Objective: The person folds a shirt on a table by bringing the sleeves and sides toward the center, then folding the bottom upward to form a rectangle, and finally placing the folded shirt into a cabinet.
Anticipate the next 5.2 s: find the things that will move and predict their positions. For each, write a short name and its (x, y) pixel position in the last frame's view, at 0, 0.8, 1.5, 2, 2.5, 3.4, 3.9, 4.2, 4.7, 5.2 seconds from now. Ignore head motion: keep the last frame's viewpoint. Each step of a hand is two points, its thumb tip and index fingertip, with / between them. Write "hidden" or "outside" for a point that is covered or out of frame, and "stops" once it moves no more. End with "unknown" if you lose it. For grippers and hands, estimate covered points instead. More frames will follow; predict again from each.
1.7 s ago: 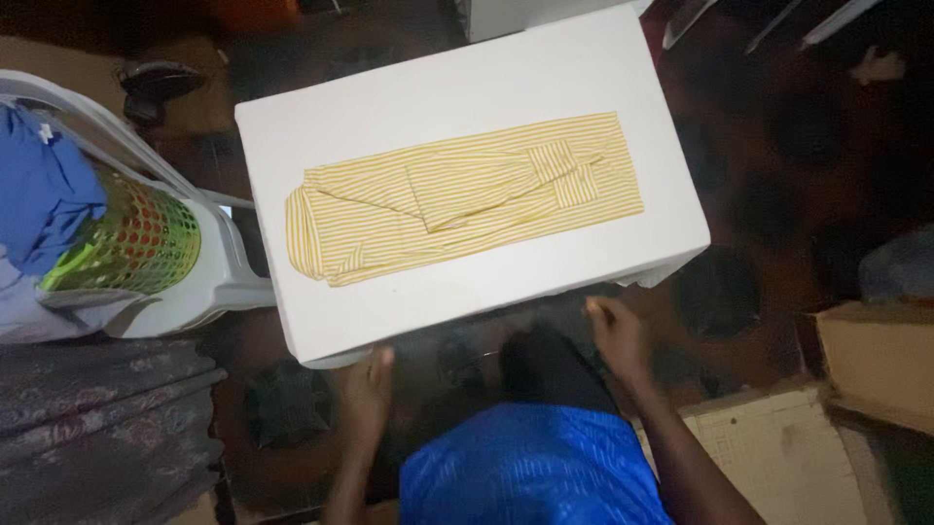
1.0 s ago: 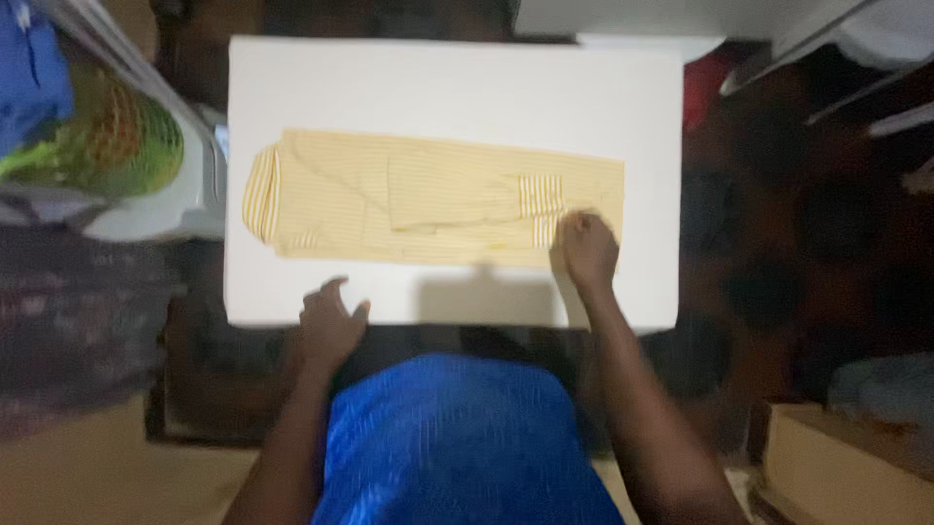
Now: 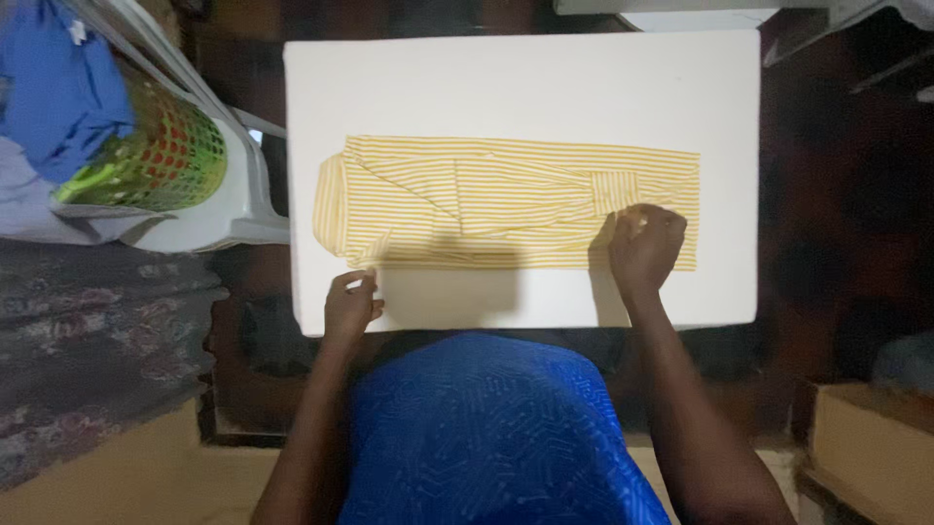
yellow and white striped shirt: (508, 204) (511, 215) (499, 218) (502, 218) (500, 219) (476, 205) (484, 206) (479, 205) (485, 199) (488, 198)
left hand: (372, 274)/(366, 278) (444, 264)/(435, 228) (452, 284)/(441, 236) (458, 295)/(445, 242) (454, 275)/(441, 240) (447, 227)/(445, 187) (459, 249)/(456, 208) (455, 255)/(452, 209) (428, 237)/(436, 209) (435, 250)/(435, 214)
right hand: (624, 214)/(639, 211) (653, 208)/(680, 204) (661, 152)/(677, 132) unknown

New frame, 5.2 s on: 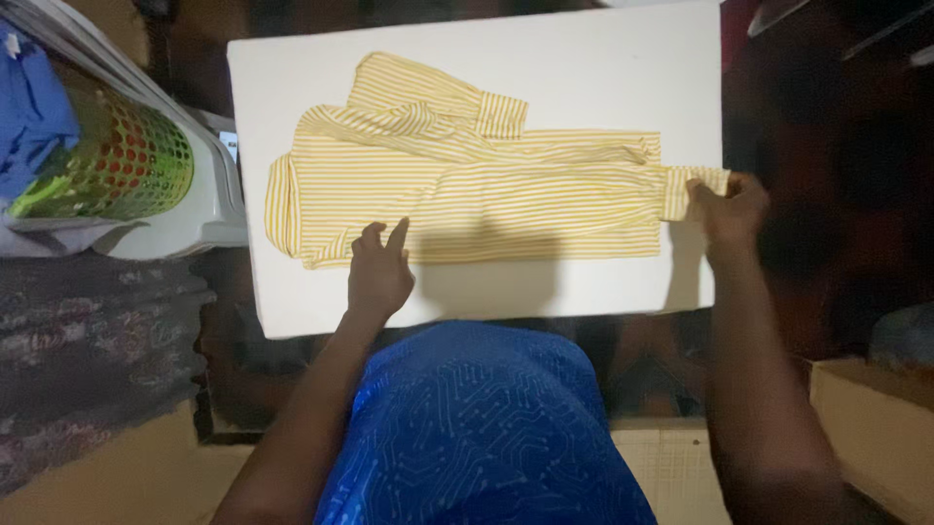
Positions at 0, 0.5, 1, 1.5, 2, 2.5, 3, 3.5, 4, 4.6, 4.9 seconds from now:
yellow and white striped shirt: (467, 187) (461, 186) (453, 184) (451, 187) (452, 197) (454, 196) (487, 206) (509, 180) stops
left hand: (405, 253)/(401, 216) (412, 250)/(403, 212) (439, 235)/(438, 176) (439, 193)/(436, 175) (441, 177)/(434, 174) (472, 226)/(472, 223) (434, 210)/(435, 202) (393, 197)/(380, 194) (381, 204)/(364, 197) (401, 232)/(395, 206) (401, 237)/(398, 206)
right hand: (690, 185)/(706, 183) (679, 203)/(697, 199) (675, 195)/(692, 188) (671, 193)/(683, 192) (678, 202)/(684, 204) (679, 203)/(686, 199) (501, 324)/(502, 310) (594, 437)/(597, 424) (572, 374)/(577, 363) (573, 221)/(569, 213) (575, 202)/(577, 187)

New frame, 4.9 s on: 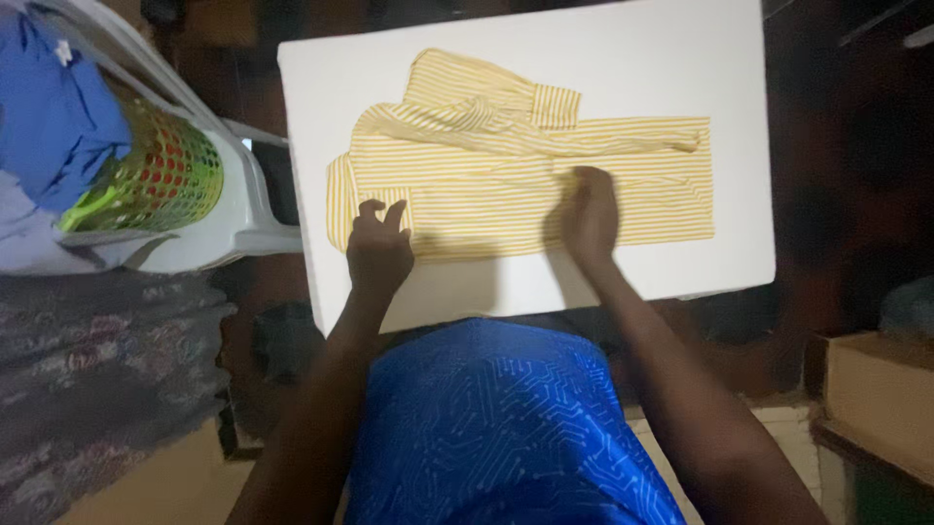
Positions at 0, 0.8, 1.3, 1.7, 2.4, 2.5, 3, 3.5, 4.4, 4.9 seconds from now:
left hand: (406, 233)/(403, 202) (394, 245)/(403, 212) (395, 247)/(398, 210) (405, 248)/(399, 210) (414, 247)/(401, 212) (390, 245)/(384, 216) (329, 235)/(328, 229) (347, 235)/(337, 232) (359, 242)/(334, 225) (355, 238)/(359, 259)
right hand: (576, 190)/(578, 175) (517, 256)/(543, 206) (502, 216)/(523, 169) (518, 265)/(542, 212) (518, 262)/(539, 213) (524, 261)/(542, 216) (546, 257)/(553, 223) stops

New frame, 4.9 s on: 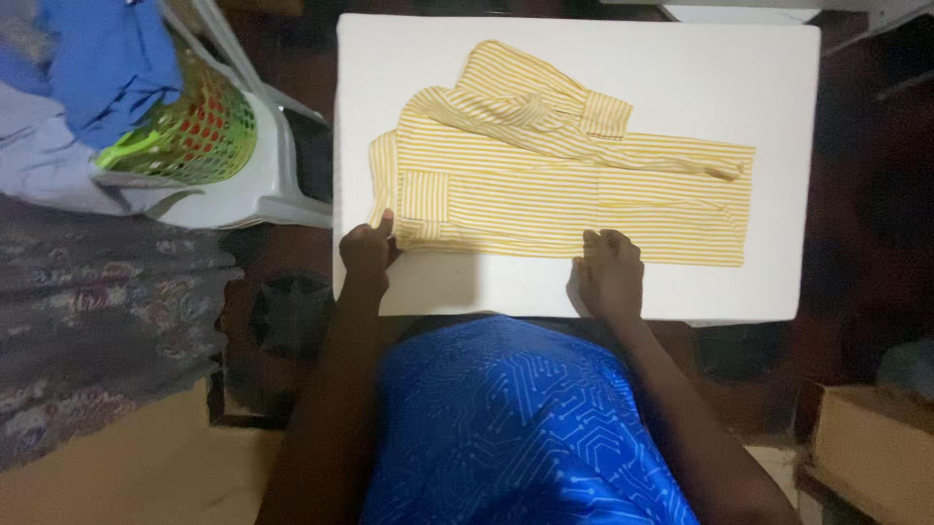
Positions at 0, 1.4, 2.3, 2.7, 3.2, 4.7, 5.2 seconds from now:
yellow and white striped shirt: (556, 182) (538, 155) (549, 156) (553, 156) (558, 145) (542, 214) (553, 212)
left hand: (391, 214)/(390, 236) (465, 146)/(468, 136) (520, 153)/(518, 140) (476, 138)/(473, 130) (441, 193)/(441, 192) (454, 306)/(454, 305) (484, 307)/(480, 312)
right hand: (577, 262)/(588, 232) (652, 169)/(649, 166) (651, 172)/(650, 164) (623, 113)/(622, 122) (587, 68)/(599, 55) (496, 308)/(494, 311) (554, 295)/(550, 305)

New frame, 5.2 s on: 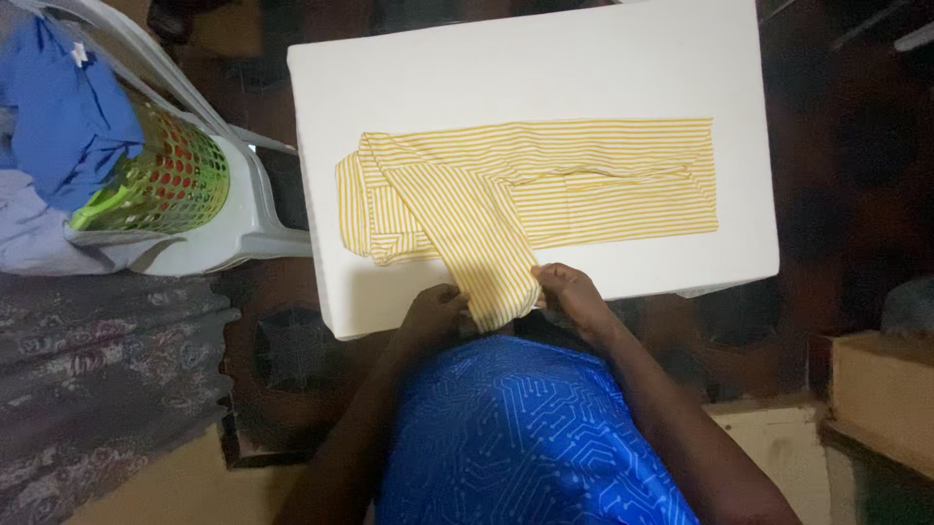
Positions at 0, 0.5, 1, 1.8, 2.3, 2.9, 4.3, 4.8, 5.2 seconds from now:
yellow and white striped shirt: (522, 190) (528, 181) (525, 169) (526, 168) (504, 150) (494, 148) (458, 152) stops
left hand: (467, 296)/(465, 302) (393, 156)/(383, 162) (383, 112)/(365, 110) (425, 157)/(404, 110) (413, 172)/(401, 193) (411, 204)/(400, 213) (358, 115)/(344, 92) (391, 137)/(359, 88) (394, 169)/(371, 174)
right hand: (533, 274)/(531, 285) (526, 291)/(533, 271) (498, 309)/(496, 275) (509, 279)/(507, 266) (676, 105)/(674, 117) (659, 92)/(684, 91) (448, 111)/(466, 63) (574, 101)/(623, 62) (609, 157)/(618, 161)

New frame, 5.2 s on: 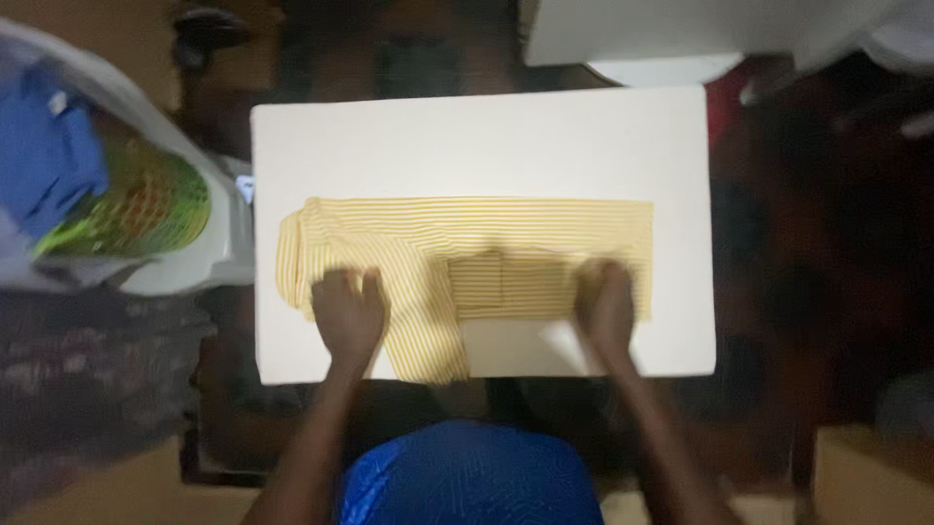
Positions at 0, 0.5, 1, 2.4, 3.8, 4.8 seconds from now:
yellow and white striped shirt: (464, 260) (496, 269) (478, 296) (460, 296) (458, 302) (503, 299)
left hand: (377, 275)/(355, 275) (445, 371)/(429, 378) (422, 385)/(431, 378) (440, 370)/(443, 361) (353, 351)/(365, 344) (426, 285)/(406, 293)
right hand: (580, 276)/(589, 279) (494, 374)/(504, 367) (469, 399)/(468, 390) (460, 395)/(472, 352) (503, 496)/(491, 461) (699, 297)/(700, 292)

